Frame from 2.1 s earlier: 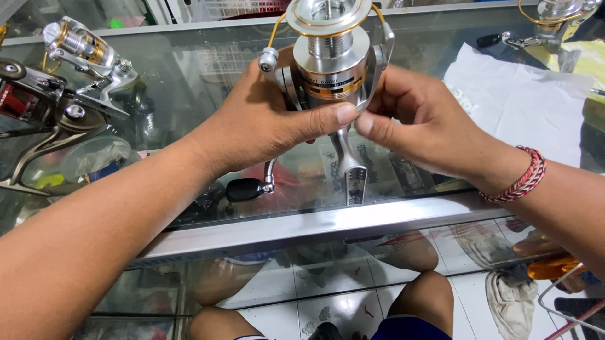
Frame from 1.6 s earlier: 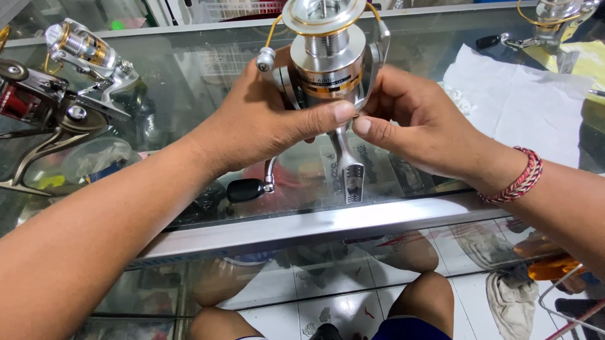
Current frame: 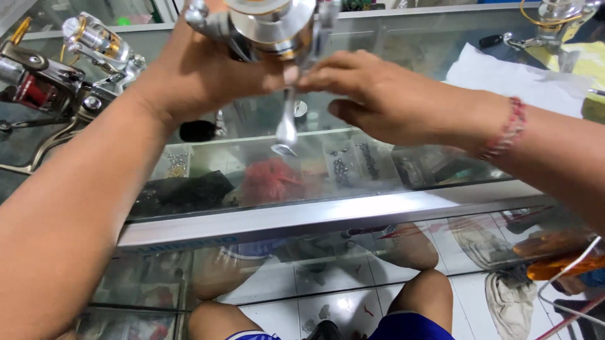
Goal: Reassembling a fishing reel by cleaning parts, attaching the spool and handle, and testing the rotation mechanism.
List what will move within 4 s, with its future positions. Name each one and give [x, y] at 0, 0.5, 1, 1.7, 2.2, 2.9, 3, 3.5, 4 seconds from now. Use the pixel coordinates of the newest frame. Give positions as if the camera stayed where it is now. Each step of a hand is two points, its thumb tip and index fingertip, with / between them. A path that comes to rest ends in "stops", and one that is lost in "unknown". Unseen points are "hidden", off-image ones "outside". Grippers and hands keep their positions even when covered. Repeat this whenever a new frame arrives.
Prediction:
silver and gold spinning reel: [272, 40] [288, 57] [297, 84] [305, 87] [307, 84] [325, 60] [337, 78] [429, 114] [464, 117]
round silver drag knob: [300, 109] [342, 125] [364, 124] hidden hidden [376, 118] [376, 118] hidden hidden
left hand: [303, 75]/[307, 38] [307, 94]/[311, 50] [297, 118]/[311, 87] [302, 124]/[318, 61] [301, 123]/[319, 43] [352, 102]/[329, 23] [366, 120]/[338, 46] outside/[363, 284] [310, 256]/[313, 244]
right hand: [332, 110]/[298, 90] [354, 131]/[334, 122] [367, 136]/[351, 126] [333, 97]/[308, 19] [333, 114]/[310, 21] [397, 214]/[333, 153] [410, 263]/[358, 219] [499, 222]/[519, 254] [585, 236]/[600, 271]

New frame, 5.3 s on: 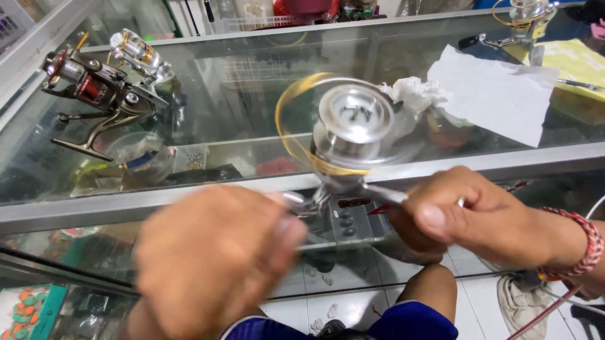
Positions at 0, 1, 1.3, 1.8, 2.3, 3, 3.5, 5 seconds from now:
silver and gold spinning reel: [347, 146] [361, 119] [375, 115] [367, 116] [357, 135] [393, 102] [380, 113] [353, 140]
left hand: [300, 226]/[288, 216] [341, 273]/[342, 261] [257, 195]/[262, 195] [255, 170]/[254, 167] [271, 178]/[276, 189] [275, 177]/[260, 173] [270, 162]/[248, 157] [297, 203]/[293, 188]
right hand: [424, 214]/[468, 237] [434, 193]/[471, 222] [464, 188]/[496, 226] [448, 188]/[483, 225] [439, 207]/[472, 240] [471, 188]/[494, 226] [466, 194]/[493, 232] [430, 214]/[466, 242]

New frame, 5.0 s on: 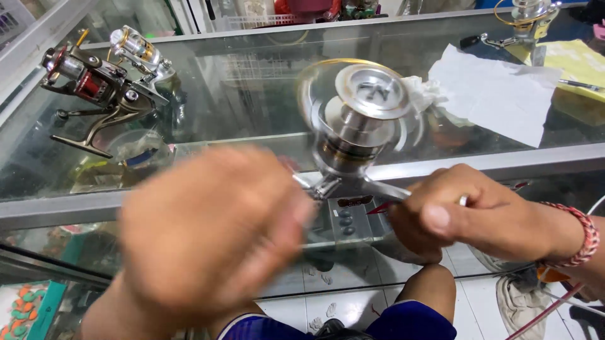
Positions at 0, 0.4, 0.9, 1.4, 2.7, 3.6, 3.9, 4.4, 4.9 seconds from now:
silver and gold spinning reel: [352, 137] [400, 91] [365, 144] [370, 119] [295, 93] stops
round silver drag knob: hidden hidden hidden hidden [351, 113] [316, 54] stops
left hand: [294, 199]/[290, 185] [279, 294]/[272, 294] [281, 231]/[275, 220] [327, 296]/[333, 267] [295, 127]/[305, 101] [294, 127]/[304, 101] [296, 128]/[312, 103] [296, 128]/[302, 105] [298, 126]/[301, 104]
right hand: [428, 212]/[465, 240] [482, 178]/[503, 214] [446, 221]/[477, 248] [435, 201]/[468, 219] [368, 124]/[340, 110] [322, 72]/[317, 52] [334, 71]/[315, 57] [341, 64]/[310, 56] [338, 59]/[323, 55]

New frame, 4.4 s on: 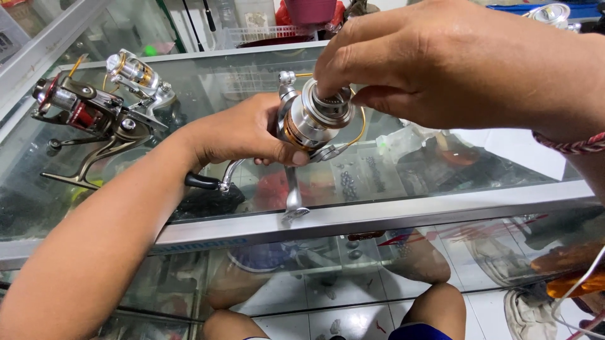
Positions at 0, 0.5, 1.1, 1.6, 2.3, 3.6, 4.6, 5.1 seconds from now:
right hand: [359, 102]/[326, 95] [356, 98]/[339, 94] [357, 109]/[353, 89] [348, 104]/[349, 98] [353, 112]/[348, 90] [352, 110]/[344, 93] [329, 77]/[375, 86] [335, 96]/[379, 96]

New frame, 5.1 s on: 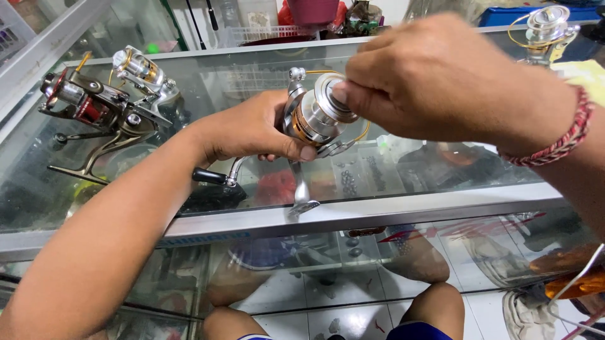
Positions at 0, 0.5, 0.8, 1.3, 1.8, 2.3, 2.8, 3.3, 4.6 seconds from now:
silver and gold spinning reel: [315, 121] [313, 121] [314, 122] [315, 121] [316, 120] [316, 121] [316, 120] [316, 120] [420, 114]
round silver drag knob: [339, 95] [336, 94] [338, 97] [339, 98] [340, 97] [342, 99] [341, 97] [340, 99] [459, 53]
left hand: [315, 157]/[318, 125] [314, 156]/[319, 124] [315, 156]/[314, 129] [316, 157]/[315, 129] [316, 157]/[318, 127] [316, 157]/[316, 127] [317, 155]/[316, 125] [317, 156]/[315, 126] [365, 281]/[344, 210]
right hand: [339, 94]/[381, 94] [346, 95]/[372, 98] [354, 101]/[335, 96] [361, 93]/[333, 88] [361, 92]/[336, 85] [366, 96]/[333, 89] [367, 91]/[339, 89] [367, 90]/[342, 100] [482, 199]/[503, 228]

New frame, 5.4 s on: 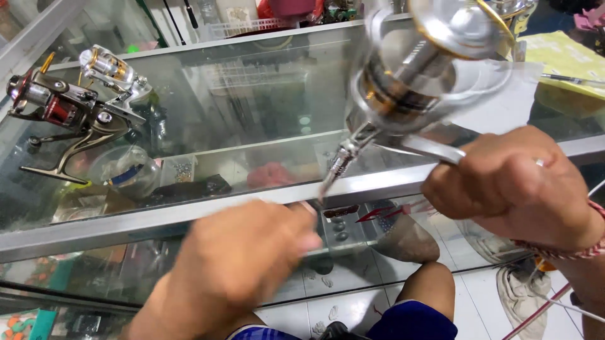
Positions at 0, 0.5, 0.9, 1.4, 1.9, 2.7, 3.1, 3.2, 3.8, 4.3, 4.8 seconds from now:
silver and gold spinning reel: [406, 87] [430, 81] [398, 126] [383, 143] [370, 140] [421, 117] [359, 151] [391, 143] [377, 139] [365, 138] [373, 119]
round silver drag knob: [465, 19] [453, 49] [444, 72] [425, 98] [404, 80] [496, 38] [386, 86] [439, 75] [421, 80] [402, 76] [408, 62]
left hand: [316, 239]/[307, 215] [301, 224]/[301, 216] [281, 182]/[256, 165] [288, 211]/[255, 200] [334, 234]/[303, 212] [299, 225]/[279, 226] [348, 267]/[313, 235] [278, 249]/[247, 204] [335, 287]/[333, 273] [350, 292]/[343, 286] [363, 284]/[344, 288]
right hand: [505, 167]/[516, 210] [533, 184]/[526, 228] [499, 217]/[512, 246] [496, 223]/[510, 248] [469, 217]/[492, 240] [547, 201]/[533, 237] [455, 225]/[478, 246] [500, 227]/[508, 246] [496, 222]/[496, 244] [459, 228]/[472, 249] [457, 202]/[479, 232]

